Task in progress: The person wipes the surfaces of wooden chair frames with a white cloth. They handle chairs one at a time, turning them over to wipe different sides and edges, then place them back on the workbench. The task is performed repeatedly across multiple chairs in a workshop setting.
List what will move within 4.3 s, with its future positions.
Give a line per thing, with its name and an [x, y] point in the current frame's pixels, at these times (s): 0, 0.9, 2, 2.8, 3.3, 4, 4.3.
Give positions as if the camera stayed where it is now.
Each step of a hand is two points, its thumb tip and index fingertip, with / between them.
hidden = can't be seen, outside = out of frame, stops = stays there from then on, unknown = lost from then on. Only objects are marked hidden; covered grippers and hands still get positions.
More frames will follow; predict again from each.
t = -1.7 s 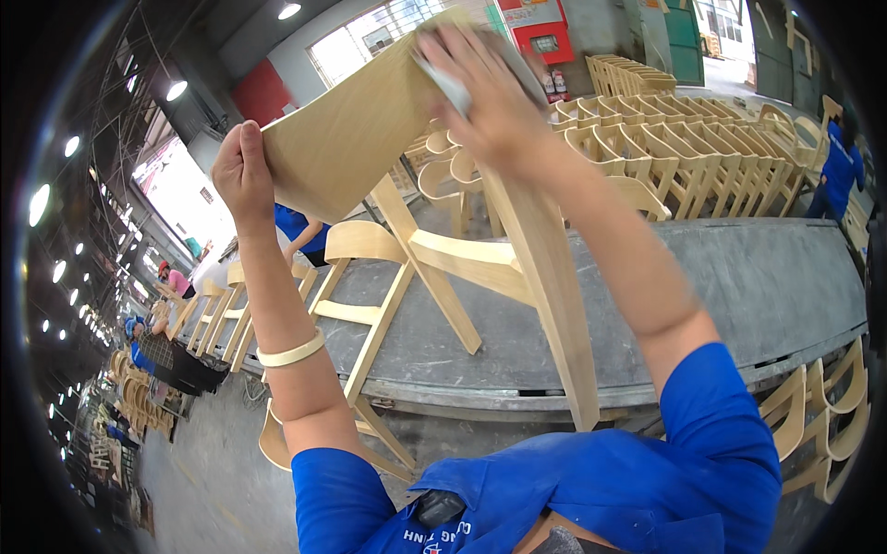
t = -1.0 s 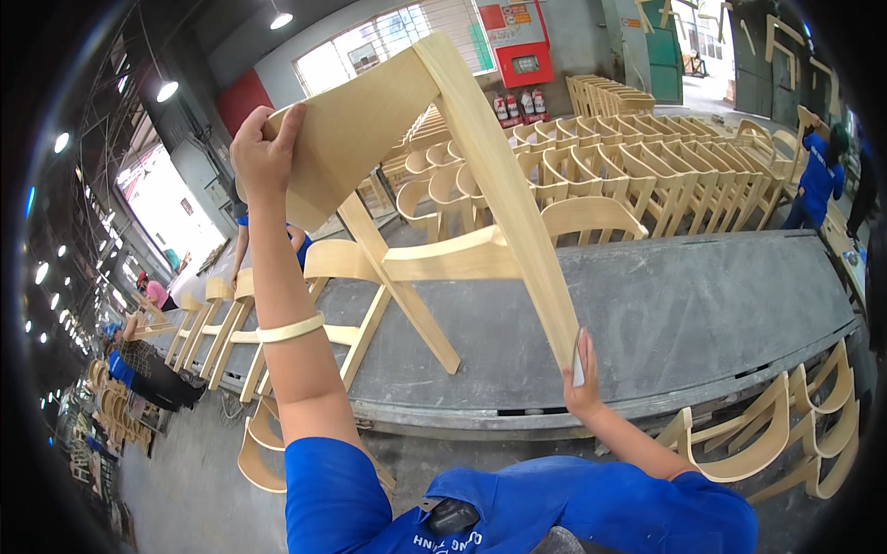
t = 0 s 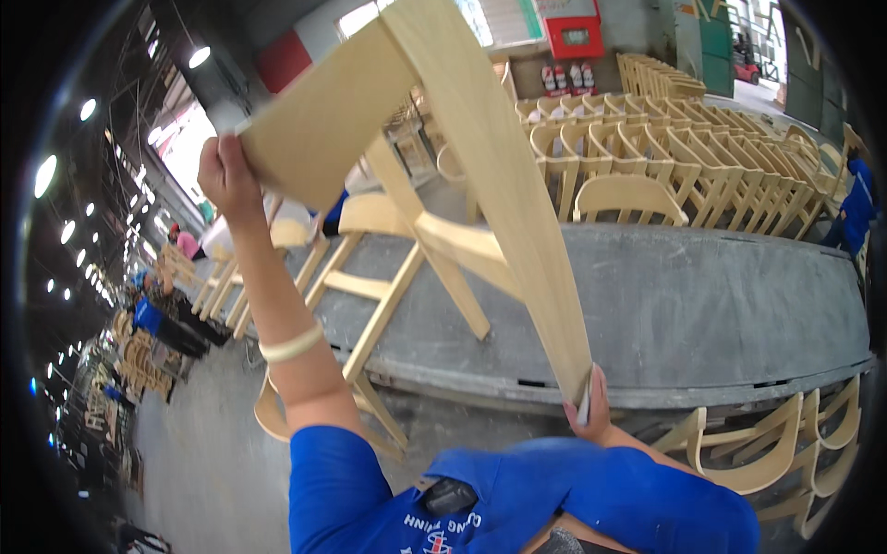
light wooden chair back frame: [468, 252] [403, 239] [398, 280] [401, 283] [400, 282] [436, 260] [437, 255]
white cloth: [585, 402] [552, 306] [553, 139] [607, 272] [601, 263] [594, 212] [608, 228]
left hand: [227, 132]/[238, 148] [312, 240]/[277, 203] [241, 266]/[244, 254] [226, 248]/[245, 228] [221, 249]/[247, 232] [274, 191]/[282, 189] [274, 188]/[280, 184]
right hand: [566, 402]/[592, 368] [546, 317]/[543, 290] [540, 153]/[532, 124] [616, 256]/[612, 254] [617, 245]/[603, 242] [589, 204]/[576, 196] [601, 219]/[591, 207]

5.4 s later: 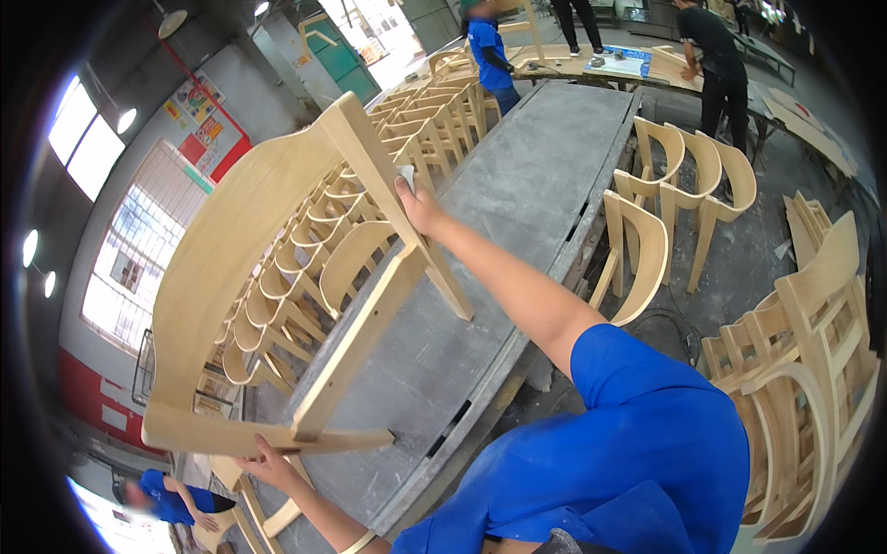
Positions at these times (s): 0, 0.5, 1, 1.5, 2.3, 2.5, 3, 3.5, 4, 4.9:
light wooden chair back frame: [358, 343] [350, 330] [347, 325] [347, 325] [353, 326] [349, 321] [340, 314] [346, 308] [350, 315] [360, 294]
white cloth: [406, 177] [385, 171] [380, 167] [382, 164] [404, 150] [398, 153] [380, 161] [394, 156] [405, 154] [392, 158]
left hand: [253, 442]/[234, 446] [449, 505]/[444, 504] [440, 507]/[435, 508] [390, 407]/[397, 383] [320, 487]/[329, 484] [278, 449]/[300, 442] [284, 469]/[299, 469] [267, 287]/[292, 322] [356, 326]/[431, 321] [354, 347]/[406, 315]
right hand: [397, 178]/[388, 176] [377, 171]/[374, 173] [371, 170]/[369, 173] [374, 164]/[373, 167] [389, 152]/[391, 161] [384, 155]/[385, 160] [369, 162]/[369, 163] [381, 159]/[379, 163] [391, 157]/[388, 162] [382, 158]/[382, 161]

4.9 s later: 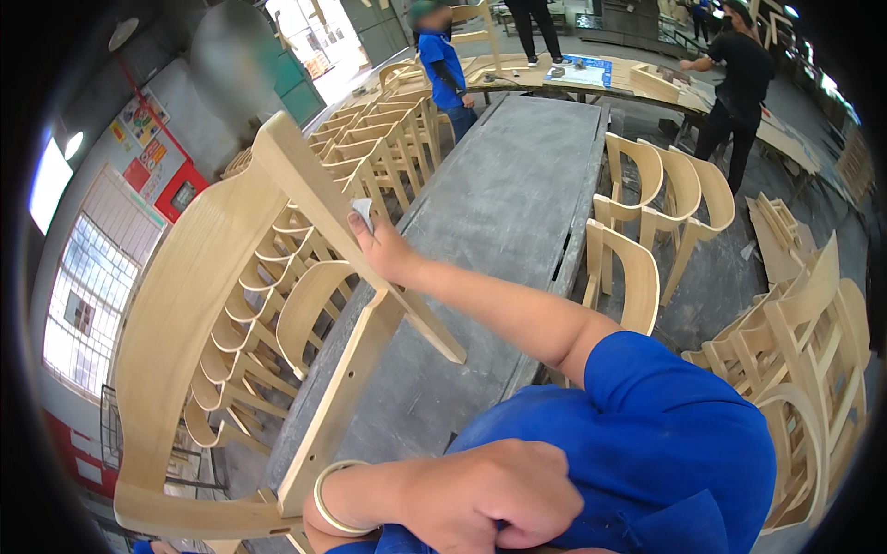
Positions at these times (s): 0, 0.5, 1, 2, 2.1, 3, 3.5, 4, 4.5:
light wooden chair back frame: [344, 395] [352, 384] [346, 388] [344, 392] [344, 393] [341, 389] [351, 382] [358, 370] [356, 366]
white cloth: [363, 211] [366, 220] [455, 159] [488, 297] [488, 306] [486, 329] [528, 96] [483, 339] [531, 346]
left hand: outside/[488, 524] [350, 416]/[310, 396] [350, 421]/[327, 417] [348, 426]/[326, 423] [350, 424]/[328, 422] [350, 419]/[324, 414] [357, 408]/[330, 409] [359, 404]/[335, 394] [357, 400]/[332, 393]
right hand: [352, 215]/[348, 213] [355, 222]/[346, 220] [453, 149]/[450, 158] [483, 290]/[481, 291] [484, 300]/[483, 301] [480, 319]/[480, 320] [526, 100]/[527, 100] [483, 343]/[484, 333] [522, 343]/[523, 340]

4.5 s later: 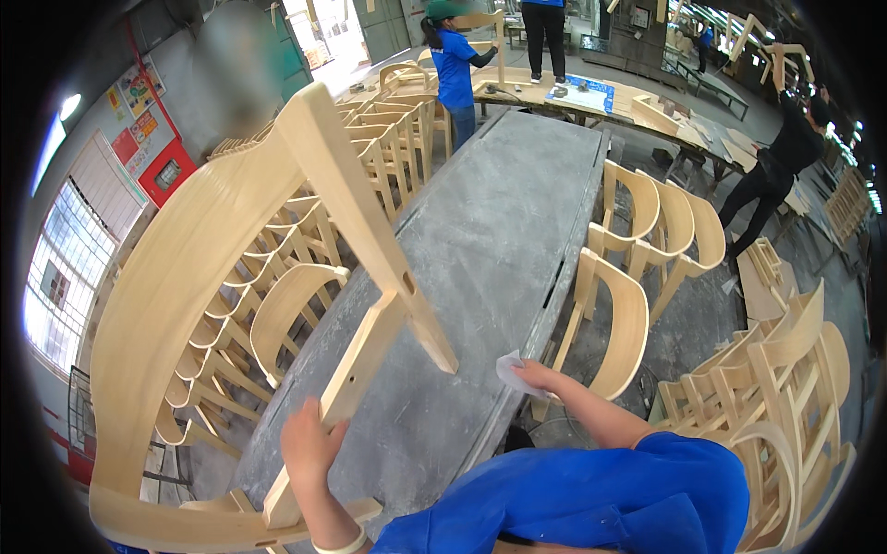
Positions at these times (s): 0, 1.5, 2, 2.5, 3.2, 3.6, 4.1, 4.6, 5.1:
light wooden chair back frame: [344, 391] [324, 408] [328, 407] [334, 400] [333, 383] [347, 360] [381, 348] [397, 342] [401, 344]
white cloth: [517, 373] [503, 326] [506, 323] [508, 322] [512, 318] [515, 319] stops
left hand: [343, 427]/[317, 418] [318, 418]/[311, 425] [316, 417]/[312, 423] [322, 411]/[318, 410] [310, 399]/[305, 400] [318, 403]/[312, 398] [316, 394]/[308, 384] [315, 379]/[309, 371] [315, 376]/[309, 371]
right hand: [508, 368]/[508, 366] [506, 312]/[511, 319] [508, 308]/[512, 315] [510, 306]/[514, 313] [513, 303]/[516, 310] [516, 304]/[518, 311] [516, 306]/[521, 313] stops

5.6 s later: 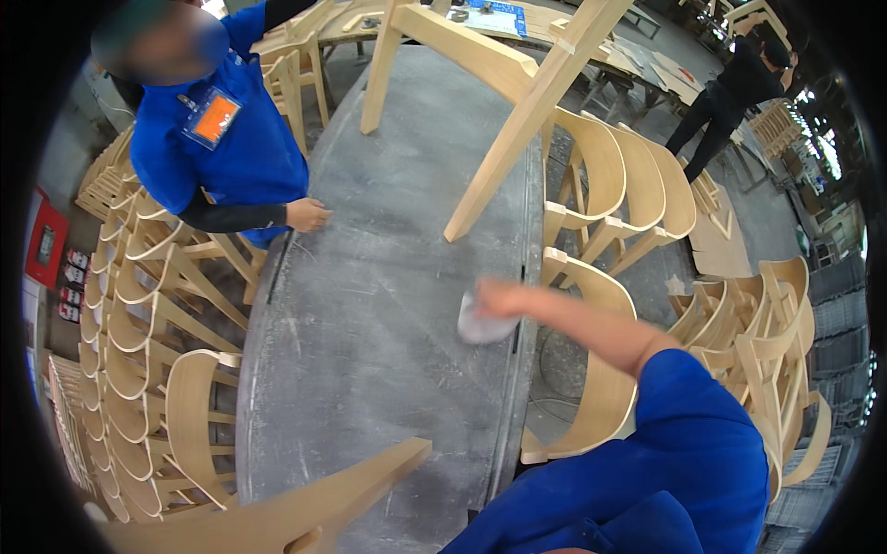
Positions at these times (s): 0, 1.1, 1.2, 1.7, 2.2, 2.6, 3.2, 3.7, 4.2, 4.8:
light wooden chair back frame: [305, 526] outside outside outside outside outside outside outside outside outside
white cloth: [484, 317] [619, 85] [627, 73] [562, 197] [473, 352] [373, 425] [382, 430] [387, 425] [416, 425] [411, 422]
right hand: [478, 310]/[481, 289] [579, 74]/[564, 54] [588, 72]/[571, 48] [550, 194]/[556, 179] [463, 352]/[461, 342] [389, 434]/[365, 414] [377, 449]/[340, 420] [378, 443]/[344, 415] [403, 441]/[366, 410] [394, 428]/[359, 402]

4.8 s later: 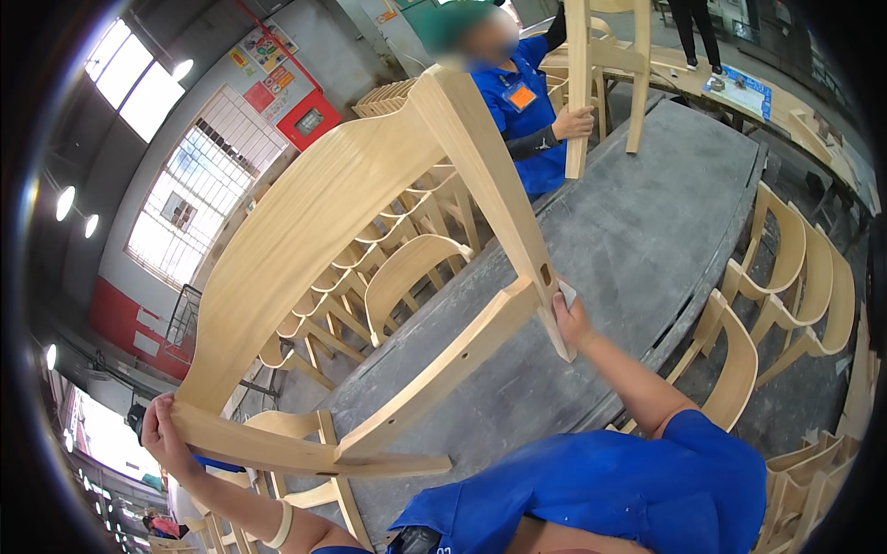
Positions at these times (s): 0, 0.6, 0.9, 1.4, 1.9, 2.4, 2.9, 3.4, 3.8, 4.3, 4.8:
light wooden chair back frame: [441, 374] [429, 373] [425, 367] [423, 359] [419, 357] [420, 356] [361, 397] [357, 451] [341, 494] [379, 482] [366, 481]
white cloth: [565, 294] [488, 141] [492, 172] [469, 117] [465, 116] [484, 133] [452, 77] [579, 175] [359, 426] [208, 421] [263, 451]
left hand: [158, 403]/[168, 402] [187, 398]/[169, 383] [190, 387]/[172, 372] [190, 376]/[174, 363] [192, 370]/[176, 355] [192, 366]/[177, 352] [164, 407]/[184, 351] [193, 371]/[176, 357] [153, 394]/[177, 381] [153, 377]/[188, 360] [158, 363]/[195, 361]
right hand: [555, 287]/[547, 265] [466, 158]/[465, 105] [459, 172]/[449, 123] [452, 137]/[436, 104] [450, 138]/[429, 100] [468, 140]/[448, 102] [444, 104]/[418, 68] [554, 186]/[560, 144] [351, 416]/[306, 391] [232, 439]/[189, 422] [261, 445]/[215, 429]

